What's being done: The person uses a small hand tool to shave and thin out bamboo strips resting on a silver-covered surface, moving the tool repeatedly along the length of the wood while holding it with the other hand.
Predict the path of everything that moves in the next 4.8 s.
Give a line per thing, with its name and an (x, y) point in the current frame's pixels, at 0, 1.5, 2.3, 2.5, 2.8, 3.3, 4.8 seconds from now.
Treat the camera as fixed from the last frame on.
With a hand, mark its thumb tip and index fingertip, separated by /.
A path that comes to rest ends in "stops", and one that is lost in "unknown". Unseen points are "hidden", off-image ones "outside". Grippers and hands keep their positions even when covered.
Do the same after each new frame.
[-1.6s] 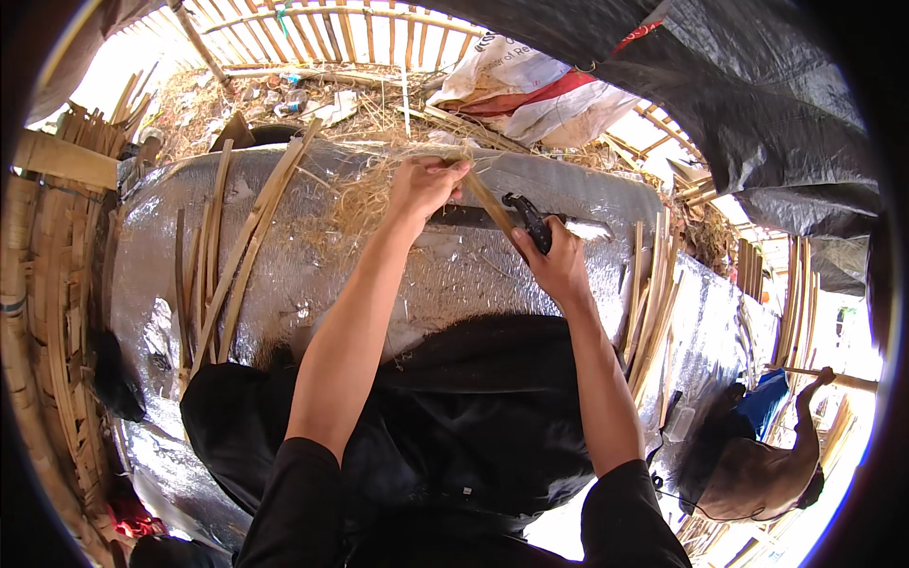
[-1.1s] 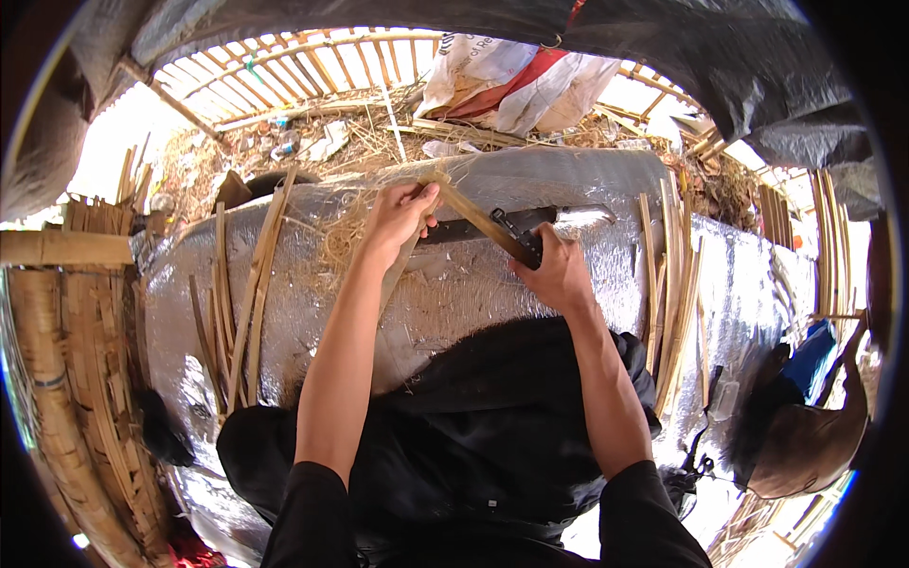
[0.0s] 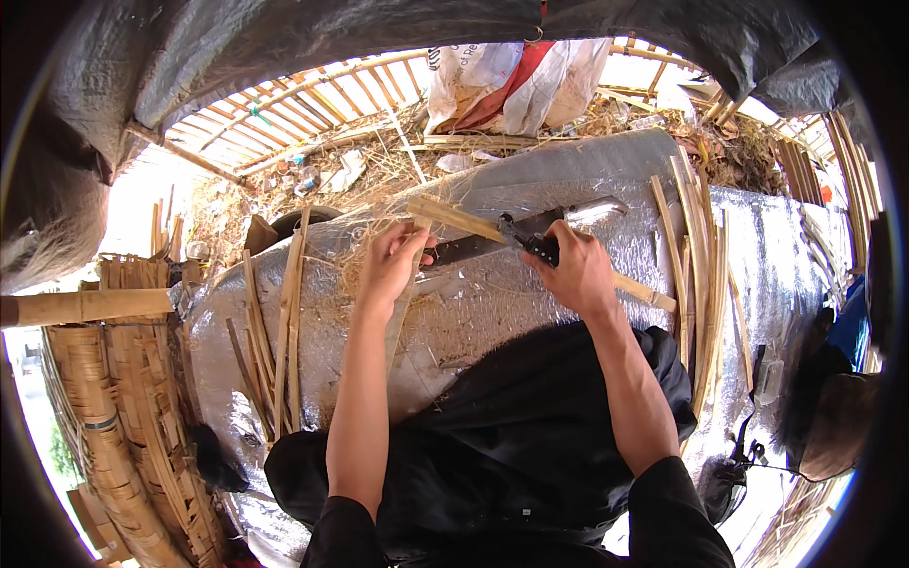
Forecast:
black multi-tool hammer: (533, 243) (607, 214) (634, 268) stops
V-shaped frame of joined bamboo strips: (476, 226) (535, 258) (545, 257) stops
flat pale bamboo strip: hidden hidden (700, 271) (716, 263) (705, 253) (599, 212) (522, 268)
left hand: (421, 235)/(419, 230) (407, 350)/(390, 318) (419, 345)/(396, 310) (421, 342)/(398, 309) (423, 340)/(399, 308) (422, 336)/(397, 303) (466, 270)/(446, 243)
right hand: (526, 256)/(550, 241) (591, 229)/(613, 223) (699, 285)/(698, 283) (714, 282)/(711, 275) (717, 280)/(711, 270) (619, 247)/(623, 225) (540, 278)/(525, 257)

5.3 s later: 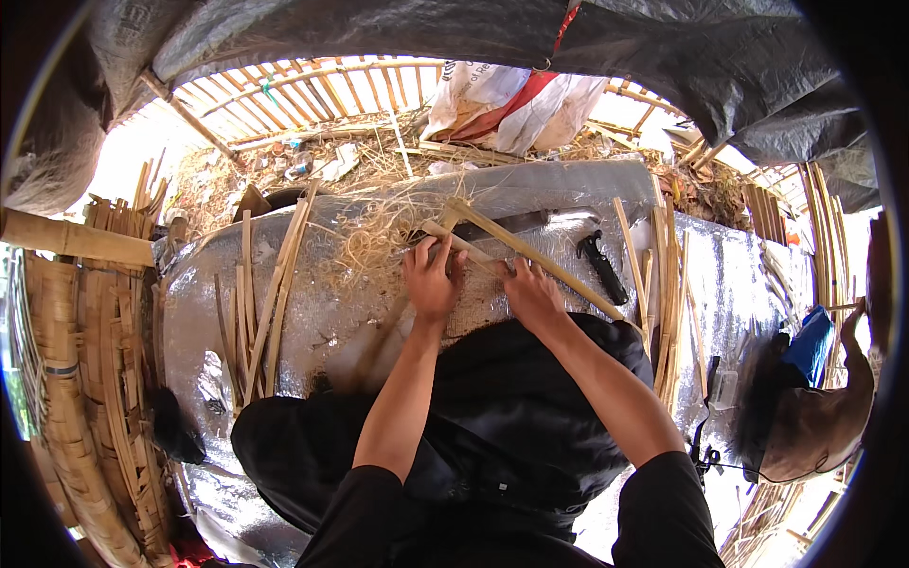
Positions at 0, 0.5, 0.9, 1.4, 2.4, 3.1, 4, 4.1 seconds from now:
left hand: (463, 253)/(450, 238) (458, 256)/(442, 243) (452, 264)/(434, 250) (452, 261)/(433, 249) (453, 263)/(436, 250) (456, 265)/(438, 249) (457, 264)/(421, 243) (458, 265)/(422, 244)
right hand: (515, 285)/(505, 263) (513, 301)/(497, 271) (513, 303)/(496, 271) (516, 301)/(512, 284) (519, 310)/(503, 279) (520, 307)/(506, 283) (513, 303)/(510, 283) (516, 298)/(514, 277)

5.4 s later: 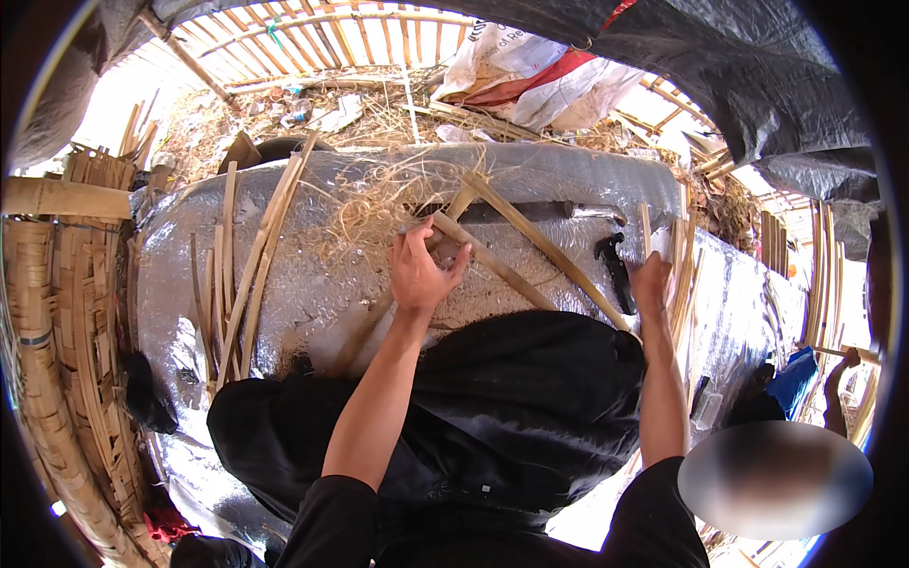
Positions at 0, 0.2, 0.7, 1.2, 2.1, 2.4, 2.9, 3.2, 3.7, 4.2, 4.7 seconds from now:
right hand: (631, 261)/(649, 263) (629, 259)/(645, 262) (631, 259)/(638, 263) (619, 247)/(627, 241) (568, 260)/(572, 247) (611, 261)/(623, 251) (683, 260)/(696, 253) (747, 398)/(748, 405) (709, 403)/(708, 405) (720, 397)/(722, 399) (582, 264)/(577, 250)

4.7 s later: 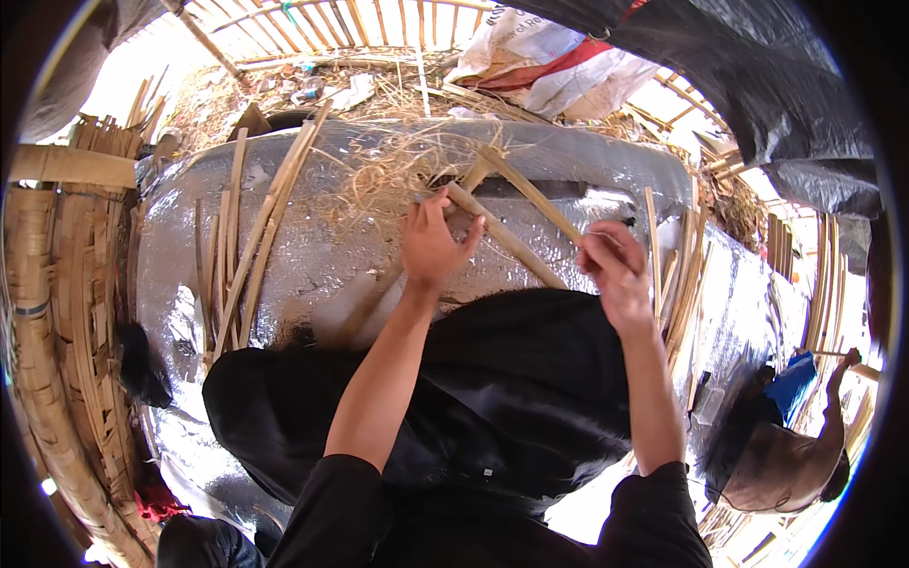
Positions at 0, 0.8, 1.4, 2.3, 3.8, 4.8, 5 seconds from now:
flat pale bamboo strip: (518, 248) (460, 198) hidden hidden hidden hidden hidden
left hand: (480, 220)/(447, 197) (474, 229)/(449, 199) (461, 210)/(459, 193) (467, 209)/(444, 193) (462, 204)/(459, 193) stops
right hand: (597, 244)/(592, 230) (474, 197)/(479, 188) (467, 198)/(472, 181) (468, 201)/(471, 193) (470, 199)/(470, 194) (470, 205)/(470, 197) (459, 215)/(459, 198)

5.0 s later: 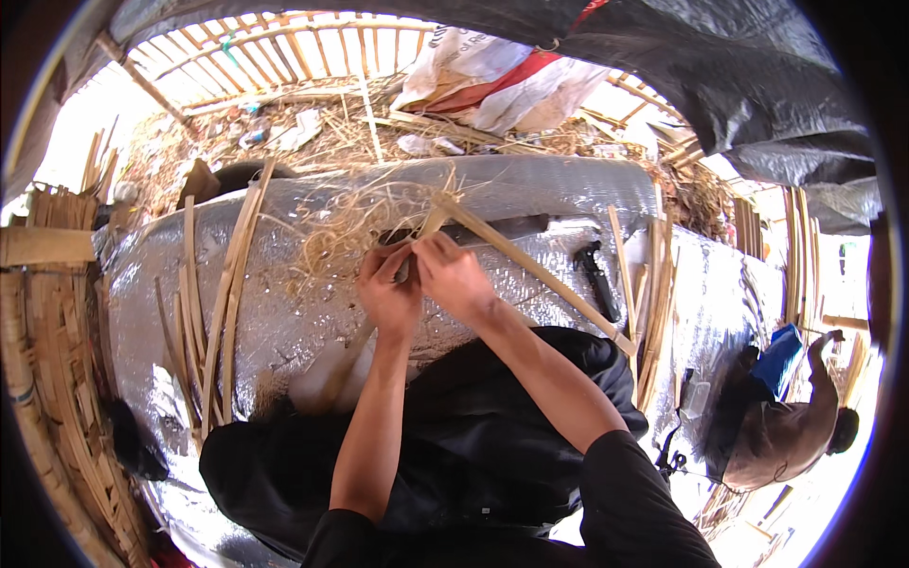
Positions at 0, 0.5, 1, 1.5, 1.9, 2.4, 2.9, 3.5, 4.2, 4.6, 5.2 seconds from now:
black multi-tool hammer: (598, 280) (598, 280) (596, 272) (570, 255) (461, 261) (450, 269) (463, 261) (470, 261) (462, 272) (470, 255) (449, 274)
flat pale bamboo strip: hidden hidden (491, 295) (483, 294) (452, 269) (441, 266) (455, 272) (456, 271) (452, 276) (460, 276) (443, 269)
right hand: (422, 265)/(419, 249) (420, 264)/(416, 246) (597, 276)/(608, 270) (565, 272)/(567, 253) (460, 283)/(480, 270) (457, 284)/(476, 272) (461, 281)/(479, 260) (465, 283)/(483, 270) (461, 283)/(478, 269) (465, 277)/(483, 265) (456, 287)/(472, 274)

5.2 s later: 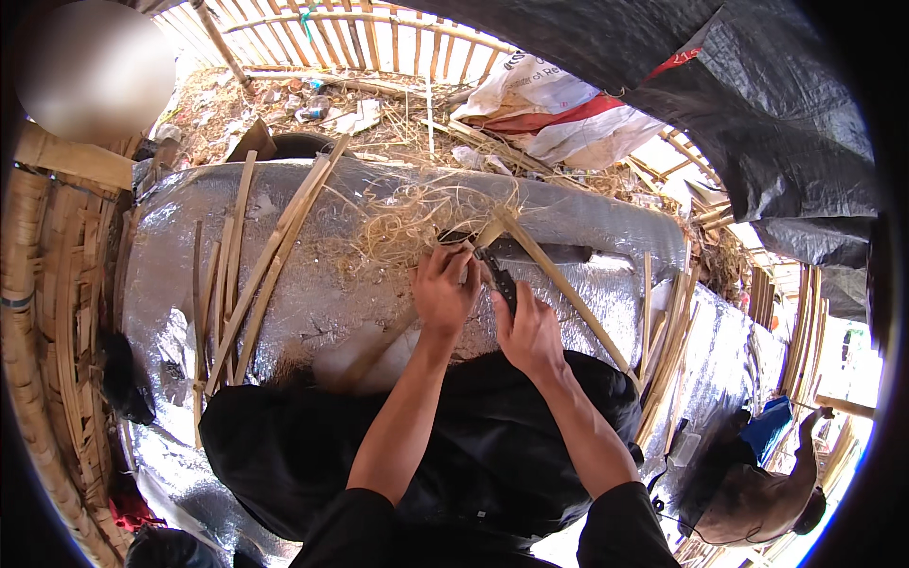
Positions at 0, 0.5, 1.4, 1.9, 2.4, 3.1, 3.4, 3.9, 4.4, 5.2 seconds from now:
black multi-tool hammer: (501, 281) (533, 283) (533, 269) (514, 269) (502, 266) (542, 260) (540, 272) (512, 282) stops
flat pale bamboo strip: (487, 277) (505, 288) (505, 286) (497, 282) (490, 273) (514, 293) (508, 287) (494, 277) stops
left hand: (472, 257)/(471, 254) (473, 259)/(472, 254) (474, 255)/(472, 250) (473, 252)/(471, 248) (474, 253)/(471, 251) (484, 259)/(473, 243) (484, 263)/(465, 229) (467, 261)/(463, 233) (462, 250)/(474, 231) (462, 252)/(475, 241)
right hand: (500, 295)/(516, 287) (509, 295)/(528, 284) (507, 288)/(526, 282) (509, 282)/(528, 276) (504, 281)/(522, 271) (525, 281)/(540, 269) (523, 289)/(547, 274) (504, 297)/(524, 287) (506, 295)/(526, 285) (505, 299)/(525, 295)

